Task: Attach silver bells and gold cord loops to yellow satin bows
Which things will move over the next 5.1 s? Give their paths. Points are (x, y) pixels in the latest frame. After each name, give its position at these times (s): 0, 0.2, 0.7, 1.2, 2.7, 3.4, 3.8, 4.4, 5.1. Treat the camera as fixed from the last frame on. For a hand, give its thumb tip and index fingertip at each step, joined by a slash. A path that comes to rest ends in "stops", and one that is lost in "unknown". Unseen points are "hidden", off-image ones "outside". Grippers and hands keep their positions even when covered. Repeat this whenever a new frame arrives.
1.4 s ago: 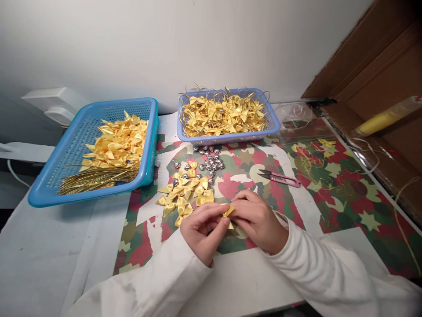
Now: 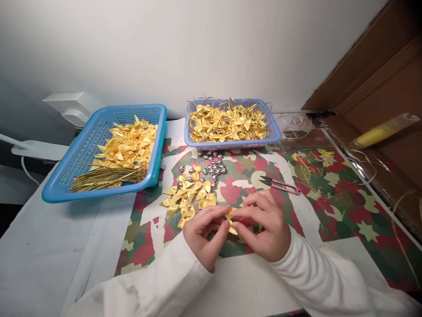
yellow satin bow: (230, 221) (232, 223) (228, 226) (230, 222) (237, 204) (237, 204) (237, 204) (240, 205) (236, 212)
small silver bell: hidden hidden hidden hidden (236, 208) (239, 216) (246, 218) (256, 221) hidden
needle with yellow thread: hidden hidden hidden hidden (243, 209) (237, 215) (244, 216) (255, 218) (246, 213)
left hand: (229, 222)/(232, 209) (231, 225)/(234, 209) (231, 222)/(232, 208) (223, 222)/(236, 211) (233, 209)/(231, 196) (230, 218)/(236, 213) (232, 221)/(239, 222) (232, 207)/(231, 209) (239, 215)/(227, 215)
right hand: (239, 217)/(235, 213) (235, 218)/(231, 218) (233, 219)/(230, 222) (411, 243)/(397, 247) (242, 212)/(241, 218) (245, 214)/(241, 213) (243, 224)/(236, 226) (259, 210)/(256, 224) (246, 212)/(252, 230)

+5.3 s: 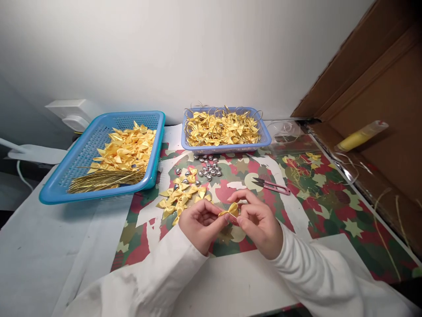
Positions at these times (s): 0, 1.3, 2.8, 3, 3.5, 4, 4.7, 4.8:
yellow satin bow: (231, 211) (229, 216) (234, 216) (234, 213) (225, 214) (226, 216) (242, 238) (243, 239)
small silver bell: hidden hidden hidden (237, 218) (231, 215) (229, 218) (236, 226) (237, 227)
needle with yellow thread: (238, 214) (234, 216) (283, 183) (352, 158) (236, 215) (262, 179) (233, 161) (231, 161)
left hand: (232, 215)/(221, 218) (222, 223)/(226, 230) (224, 222)/(228, 232) (223, 216)/(226, 223) (229, 213)/(227, 214) (228, 221)/(228, 219) (242, 236)/(238, 238) (241, 235)/(237, 238)
right hand: (237, 218)/(249, 231) (232, 217)/(246, 230) (278, 185)/(276, 190) (338, 163)/(338, 166) (232, 219)/(229, 217) (268, 178)/(260, 180) (232, 151)/(229, 153) (227, 151)/(226, 153)

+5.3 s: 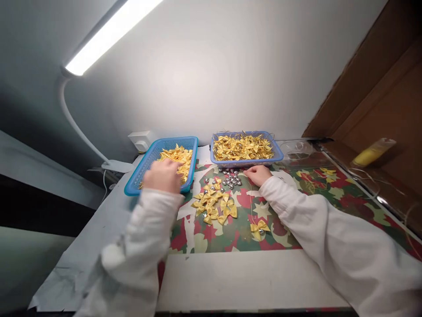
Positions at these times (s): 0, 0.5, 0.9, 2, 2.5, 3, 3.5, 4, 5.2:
needle with yellow thread: (246, 172) (255, 177) (236, 192) hidden hidden hidden hidden hidden hidden
gold cord piece: hidden hidden (228, 190) (242, 204) (243, 209) (244, 212) (252, 220) (250, 221) (262, 220)
left hand: (187, 176)/(187, 170) (159, 172)/(155, 171) (221, 194)/(219, 203) (239, 200)/(232, 197) (239, 201)/(234, 200) (247, 209)/(240, 208) (251, 214)/(252, 208) (250, 212)/(252, 211) (253, 226)/(251, 224)
right hand: (244, 172)/(245, 175) (256, 177)/(256, 177) (242, 196)/(239, 197) (247, 206)/(253, 208) (249, 207)/(254, 208) (251, 205)/(254, 206) (252, 205)/(255, 206) (254, 206)/(255, 207) (266, 220)/(266, 226)

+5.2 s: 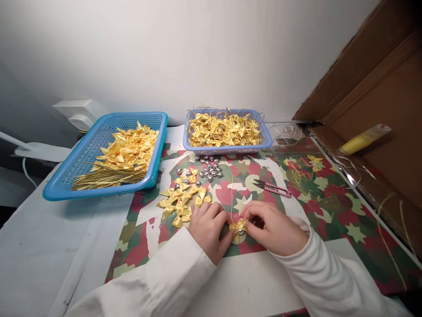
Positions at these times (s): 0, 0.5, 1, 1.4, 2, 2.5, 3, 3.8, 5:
yellow satin bow: (237, 228) (233, 213) (231, 215) (231, 217) (226, 215) (227, 216) (218, 209) (227, 220) (213, 210)
small silver bell: (241, 232) hidden hidden hidden hidden hidden hidden hidden (213, 220)
needle with yellow thread: hidden hidden hidden hidden hidden (231, 199) (275, 194) (285, 198) (238, 199)
gold cord piece: (243, 221) (242, 214) (238, 217) (236, 217) (227, 214) (226, 217) (223, 209) (225, 221) (201, 204)
left hand: (232, 227)/(229, 225) (231, 215)/(229, 219) (231, 216)/(229, 223) (234, 219)/(230, 222) (231, 220)/(221, 228) (233, 222)/(222, 230) (217, 210)/(212, 219) (227, 221)/(221, 227) (214, 210)/(205, 215)
right hand: (247, 221)/(247, 229) (243, 211)/(243, 216) (238, 215)/(238, 220) (237, 215)/(238, 221) (235, 220)/(229, 220) (232, 212)/(230, 223) (314, 197)/(304, 208) (329, 209)/(322, 230) (243, 199)/(239, 203)

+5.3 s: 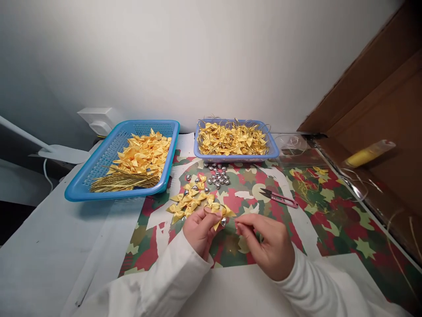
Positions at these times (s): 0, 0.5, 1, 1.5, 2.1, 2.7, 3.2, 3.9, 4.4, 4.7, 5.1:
small silver bell: (224, 222) (223, 223) (225, 225) (224, 225) (225, 225) (225, 226) stops

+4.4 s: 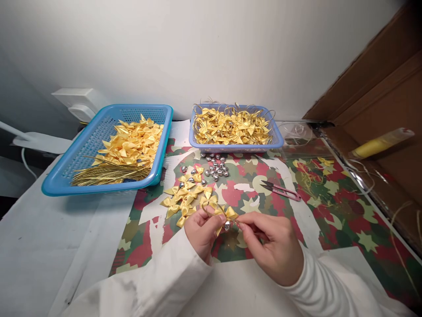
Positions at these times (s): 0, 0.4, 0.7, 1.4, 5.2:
right hand: (246, 225)/(236, 230) (246, 225)/(236, 228) (246, 225)/(236, 229) (246, 225)/(236, 228) (253, 220)/(237, 223)

